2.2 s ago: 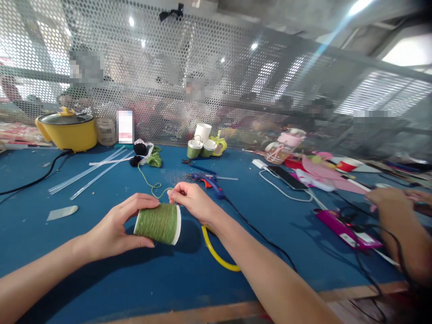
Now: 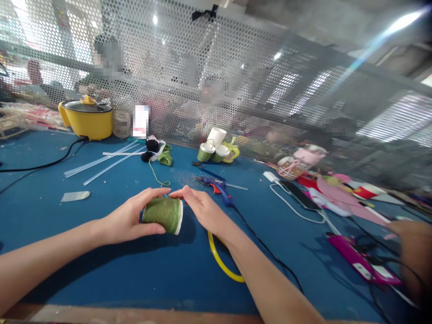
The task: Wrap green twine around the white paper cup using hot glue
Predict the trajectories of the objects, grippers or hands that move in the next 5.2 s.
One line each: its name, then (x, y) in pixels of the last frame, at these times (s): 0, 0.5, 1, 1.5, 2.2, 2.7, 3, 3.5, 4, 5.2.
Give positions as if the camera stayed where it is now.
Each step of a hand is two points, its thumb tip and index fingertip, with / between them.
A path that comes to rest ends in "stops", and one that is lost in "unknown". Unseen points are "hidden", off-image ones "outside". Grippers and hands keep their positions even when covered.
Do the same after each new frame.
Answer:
paper cup wrapped in green twine: (163, 215) (164, 218) (164, 220) (164, 220) (161, 208) (156, 197) (156, 199) (155, 200) (156, 202) (156, 203)
blue hot glue gun: (217, 185) (217, 185) (217, 185) (217, 183) (216, 179) (216, 193) (207, 203) stops
green twine strand: (162, 184) (161, 183) (161, 185) (155, 185) (153, 178) (152, 174) (152, 175) (153, 177) stops
left hand: (163, 225)/(170, 192) (163, 233)/(173, 193) (163, 234)/(173, 192) (164, 231)/(170, 202) (161, 219)/(166, 193) (158, 208)/(159, 184) (158, 209)/(158, 185) (157, 209)/(158, 187) (156, 213)/(160, 190) (156, 214)/(161, 191)
right hand: (181, 185)/(167, 198) (190, 178)/(171, 195) (190, 171)/(163, 195) (190, 156)/(180, 172) (222, 191)/(222, 183) (208, 206)/(205, 209) (203, 214)/(202, 216) (202, 217)/(201, 221) (203, 218)/(203, 223) (204, 216)/(209, 225)

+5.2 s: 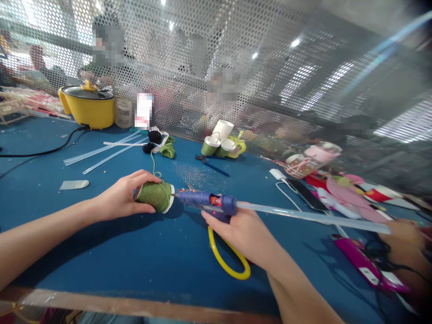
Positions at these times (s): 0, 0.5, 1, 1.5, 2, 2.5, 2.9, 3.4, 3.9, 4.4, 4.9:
blue hot glue gun: (209, 202) (207, 194) (208, 196) (207, 195) (208, 202) (207, 206) (209, 200) (204, 191) (217, 176) (216, 176) (213, 176)
green twine strand: (155, 170) (154, 171) (154, 170) (155, 170) (155, 170) (155, 170) (155, 170) (154, 170) (154, 166) (151, 162) (151, 162)
right hand: (205, 212)/(210, 221) (204, 204)/(208, 215) (204, 207)/(209, 216) (203, 205)/(210, 217) (204, 212)/(206, 220) (204, 216)/(210, 227) (204, 211)/(206, 219) (201, 201)/(204, 209) (208, 186)/(214, 193) (212, 176)/(215, 188) (212, 177)/(216, 185)

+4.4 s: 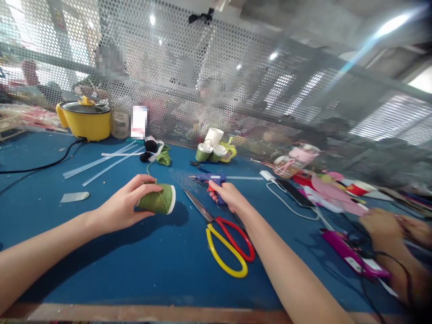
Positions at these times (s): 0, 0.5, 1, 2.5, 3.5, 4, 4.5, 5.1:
paper cup wrapped in green twine: (157, 199) (156, 199) (159, 207) (162, 213) (163, 212) (161, 207) (160, 199) (158, 207)
green twine strand: (149, 171) (149, 171) (151, 176) (165, 188) (163, 187) (160, 183) stops
left hand: (153, 206)/(161, 189) (152, 206)/(161, 190) (153, 214)/(166, 188) (161, 226)/(166, 199) (160, 226)/(166, 200) (160, 220)/(163, 193) (159, 215)/(160, 186) (160, 220)/(166, 187)
right hand: (207, 181)/(210, 192) (207, 182)/(211, 189) (164, 206)/(170, 201) (177, 193)/(178, 187) (177, 196)/(177, 191) (182, 179)/(182, 188) (175, 191)/(177, 198) (181, 183)/(171, 184)

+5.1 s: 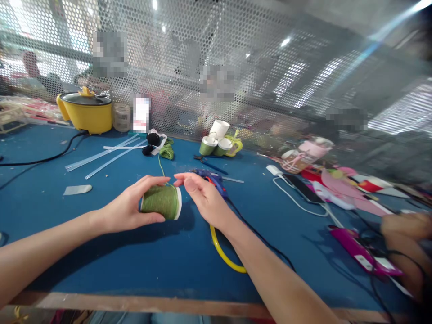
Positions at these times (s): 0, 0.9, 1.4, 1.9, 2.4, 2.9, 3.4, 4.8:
paper cup wrapped in green twine: (161, 202) (164, 212) (158, 200) (158, 196) (157, 195) (158, 196) (157, 196) (156, 193)
blue hot glue gun: (213, 178) (213, 178) (211, 179) (218, 169) (208, 188) (207, 189) (207, 193) (205, 200)
left hand: (163, 215)/(169, 181) (164, 227)/(174, 197) (163, 209)/(167, 185) (161, 208)/(165, 183) (159, 204)/(165, 182) (160, 205)/(165, 184) (160, 206)/(163, 183) (161, 200)/(159, 181)
right hand: (184, 177)/(175, 178) (177, 165)/(163, 178) (215, 188)/(218, 190) (212, 184)/(212, 185) (200, 198)/(201, 201) (199, 200)/(204, 207) (201, 204)/(208, 215) (201, 211)/(203, 220)

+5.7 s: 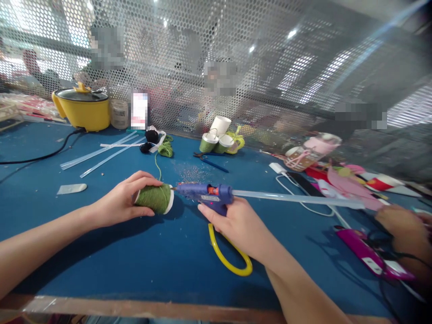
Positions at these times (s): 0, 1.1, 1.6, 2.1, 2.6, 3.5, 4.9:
blue hot glue gun: (207, 193) (208, 191) (208, 193) (207, 198) (205, 202) (206, 191) (218, 175)
left hand: (155, 208)/(163, 185) (154, 210)/(164, 190) (154, 208)/(162, 186) (155, 205)/(159, 182) (156, 201)/(156, 180) (156, 206)/(161, 182) (153, 214)/(169, 196)
right hand: (201, 203)/(202, 213) (202, 202)/(213, 219) (202, 204)/(213, 222) (200, 209)/(206, 221) (199, 212)/(200, 220) (200, 199)/(205, 209) (171, 169)/(158, 195)

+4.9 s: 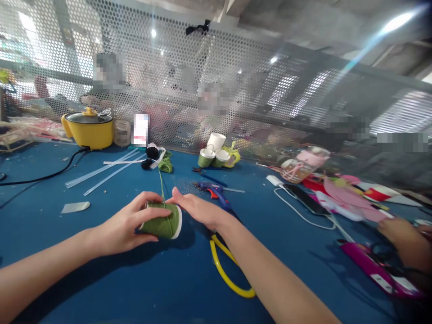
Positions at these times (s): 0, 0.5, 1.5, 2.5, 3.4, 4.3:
paper cup wrapped in green twine: (162, 221) (163, 226) (160, 225) (162, 227) (162, 225) (158, 206)
green twine strand: (162, 185) (161, 188) (177, 186) (172, 190) (170, 187) (167, 182)
left hand: (154, 232)/(170, 213) (152, 235)/(172, 220) (163, 234)/(163, 208) (160, 246)/(167, 210) (161, 244)/(165, 208) (158, 221)/(157, 191)
right hand: (171, 186)/(159, 211) (164, 200)/(163, 203) (181, 184)/(181, 182) (173, 197)/(172, 195) (172, 200)/(171, 199) (171, 197)/(175, 205)

